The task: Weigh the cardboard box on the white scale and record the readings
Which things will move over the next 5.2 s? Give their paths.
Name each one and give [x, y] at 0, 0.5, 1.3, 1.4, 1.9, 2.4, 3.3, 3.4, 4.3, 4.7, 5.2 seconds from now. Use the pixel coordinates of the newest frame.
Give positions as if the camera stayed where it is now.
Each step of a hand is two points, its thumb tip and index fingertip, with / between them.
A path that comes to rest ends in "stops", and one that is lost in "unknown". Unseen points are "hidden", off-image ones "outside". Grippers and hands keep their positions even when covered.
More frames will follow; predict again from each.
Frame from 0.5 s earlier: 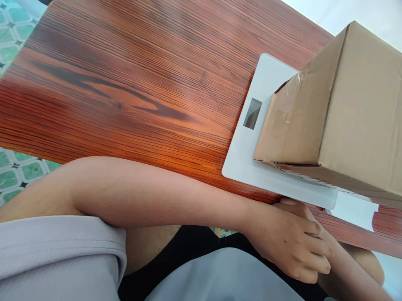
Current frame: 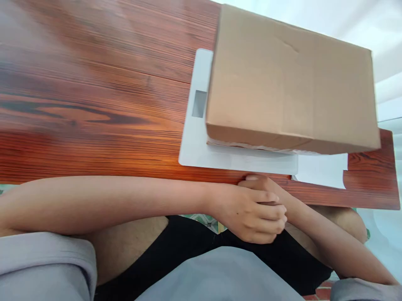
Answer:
brown cardboard box: [289, 85] [289, 85] [289, 85] [289, 85] [289, 85] [281, 104] [276, 99] [271, 95] [71, 19] [67, 35] [77, 50]

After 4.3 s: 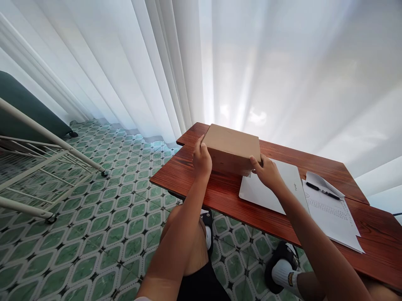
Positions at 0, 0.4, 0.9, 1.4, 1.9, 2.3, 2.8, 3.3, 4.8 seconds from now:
brown cardboard box: [231, 149] [226, 150] [224, 153] stops
black pen: [323, 191] [323, 191] [323, 191] [323, 191] [323, 191] [323, 191] [323, 191] [323, 191] [338, 201]
left hand: [202, 144]/[205, 135] [198, 145]/[201, 137] [199, 148]/[200, 141] [198, 150]/[197, 146] [198, 150]/[196, 143] [211, 148]/[215, 137] [246, 158]/[250, 153] [252, 174]/[263, 173] [352, 268]/[358, 270]
right hand: [250, 156]/[251, 160] [244, 157]/[244, 163] [244, 157]/[243, 164] [241, 160]/[239, 164] [241, 161]/[238, 163] [254, 159]/[253, 154] [302, 170]/[298, 171] [325, 189]/[321, 184] [325, 193]/[320, 197]

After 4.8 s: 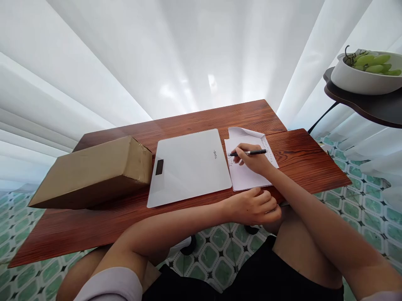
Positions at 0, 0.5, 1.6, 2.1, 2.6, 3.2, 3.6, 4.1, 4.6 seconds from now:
black pen: [249, 152] [255, 159] [253, 158] [254, 158] [253, 157] [263, 153] [246, 146] [244, 145] [237, 148]
left hand: [271, 210]/[276, 208] [268, 205]/[271, 201] [267, 205]/[271, 200] [267, 205]/[270, 200] [267, 205]/[270, 200] [266, 204]/[270, 201] [264, 203]/[268, 201] [264, 202]/[267, 200] [268, 206]/[264, 206]
right hand: [236, 149]/[236, 155] [231, 161]/[240, 164] [234, 158]/[241, 163] [235, 157]/[242, 162] [235, 158]/[242, 163] [240, 145]/[245, 153] [255, 143]/[252, 138] [255, 144]/[254, 143] [242, 137]/[242, 148]

